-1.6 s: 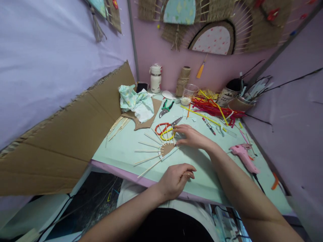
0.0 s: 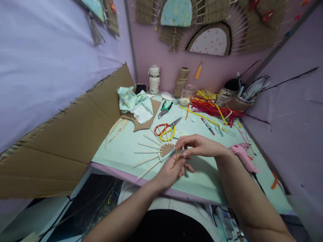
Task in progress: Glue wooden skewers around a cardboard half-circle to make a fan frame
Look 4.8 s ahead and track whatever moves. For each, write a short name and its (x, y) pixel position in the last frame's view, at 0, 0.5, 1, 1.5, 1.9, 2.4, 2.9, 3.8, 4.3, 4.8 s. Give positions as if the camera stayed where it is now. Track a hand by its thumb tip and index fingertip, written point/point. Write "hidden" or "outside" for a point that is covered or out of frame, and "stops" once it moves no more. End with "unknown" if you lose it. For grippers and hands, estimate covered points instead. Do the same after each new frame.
thin wooden skewer: (176, 154) (185, 139) (178, 138) (177, 137) (175, 142) (175, 142) (177, 138) stops
left hand: (187, 157)/(189, 160) (190, 162)/(191, 162) (193, 171)/(195, 168) (193, 171)/(195, 169) (193, 173)/(196, 171) (193, 173)/(196, 171) (192, 172)/(196, 171) (184, 164)/(181, 150) (185, 164)/(181, 150) (180, 162)/(178, 151)
right hand: (182, 153)/(177, 151) (183, 127)/(186, 122) (179, 129)/(179, 125) (184, 129)/(182, 128) (176, 139)/(174, 141) (176, 140)/(176, 142) (180, 135)/(177, 135) (188, 128)/(182, 128) stops

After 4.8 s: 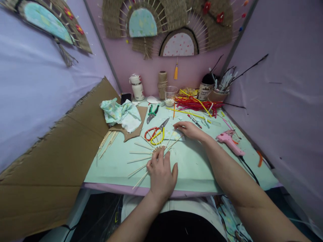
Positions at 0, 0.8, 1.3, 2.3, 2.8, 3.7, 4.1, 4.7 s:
left hand: (173, 162)/(170, 152) (172, 163)/(170, 151) (174, 164)/(174, 155) (177, 163)/(171, 151) (177, 163)/(171, 151) (179, 165)/(175, 154) stops
right hand: (178, 127)/(172, 127) (177, 127)/(172, 127) (178, 128)/(172, 128) (177, 128)/(171, 128) (177, 128)/(172, 127) (159, 137)/(160, 137) (161, 137)/(163, 137) (163, 137)/(166, 137)

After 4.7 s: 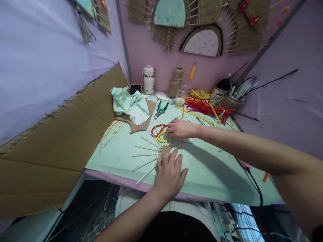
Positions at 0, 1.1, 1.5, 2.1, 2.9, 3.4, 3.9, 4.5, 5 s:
left hand: (185, 167)/(181, 156) (185, 167)/(181, 156) (185, 167)/(181, 156) (185, 167)/(181, 156) (185, 167)/(181, 156) (185, 167)/(181, 156) (185, 167)/(181, 156) (184, 167)/(181, 156) (189, 175)/(192, 170)
right hand: (170, 135)/(172, 135) (172, 135)/(175, 135) (171, 138)/(172, 138) (169, 142)/(171, 142) (170, 143)/(173, 143) (170, 143)/(172, 143) (170, 143)/(172, 143) (170, 143)/(173, 142) (188, 119)/(185, 120)

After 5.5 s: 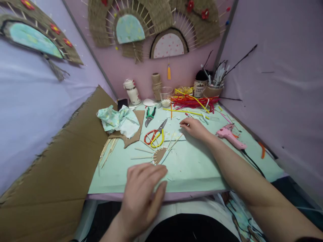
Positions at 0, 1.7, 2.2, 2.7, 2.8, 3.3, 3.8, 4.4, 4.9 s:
right hand: (181, 125)/(179, 126) (180, 129)/(178, 130) (180, 129)/(179, 129) (179, 138)/(175, 128) (180, 142)/(174, 128) stops

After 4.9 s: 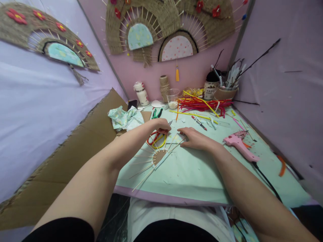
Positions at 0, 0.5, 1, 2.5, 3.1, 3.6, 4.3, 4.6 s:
left hand: (167, 132)/(168, 134) (168, 132)/(168, 134) (167, 132)/(168, 134) (165, 129)/(165, 130) (157, 137)/(157, 137) stops
right hand: (181, 144)/(176, 131) (181, 145)/(176, 131) (172, 148)/(168, 141) (169, 153)/(163, 155) stops

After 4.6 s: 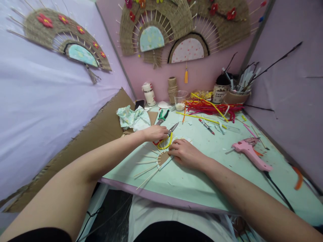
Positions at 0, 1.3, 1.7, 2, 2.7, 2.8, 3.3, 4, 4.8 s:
left hand: (164, 138)/(163, 139) (165, 139)/(163, 140) (165, 138)/(163, 139) (162, 135)/(163, 136) (175, 178)/(175, 164) (177, 178)/(177, 164) (179, 178)/(179, 168) stops

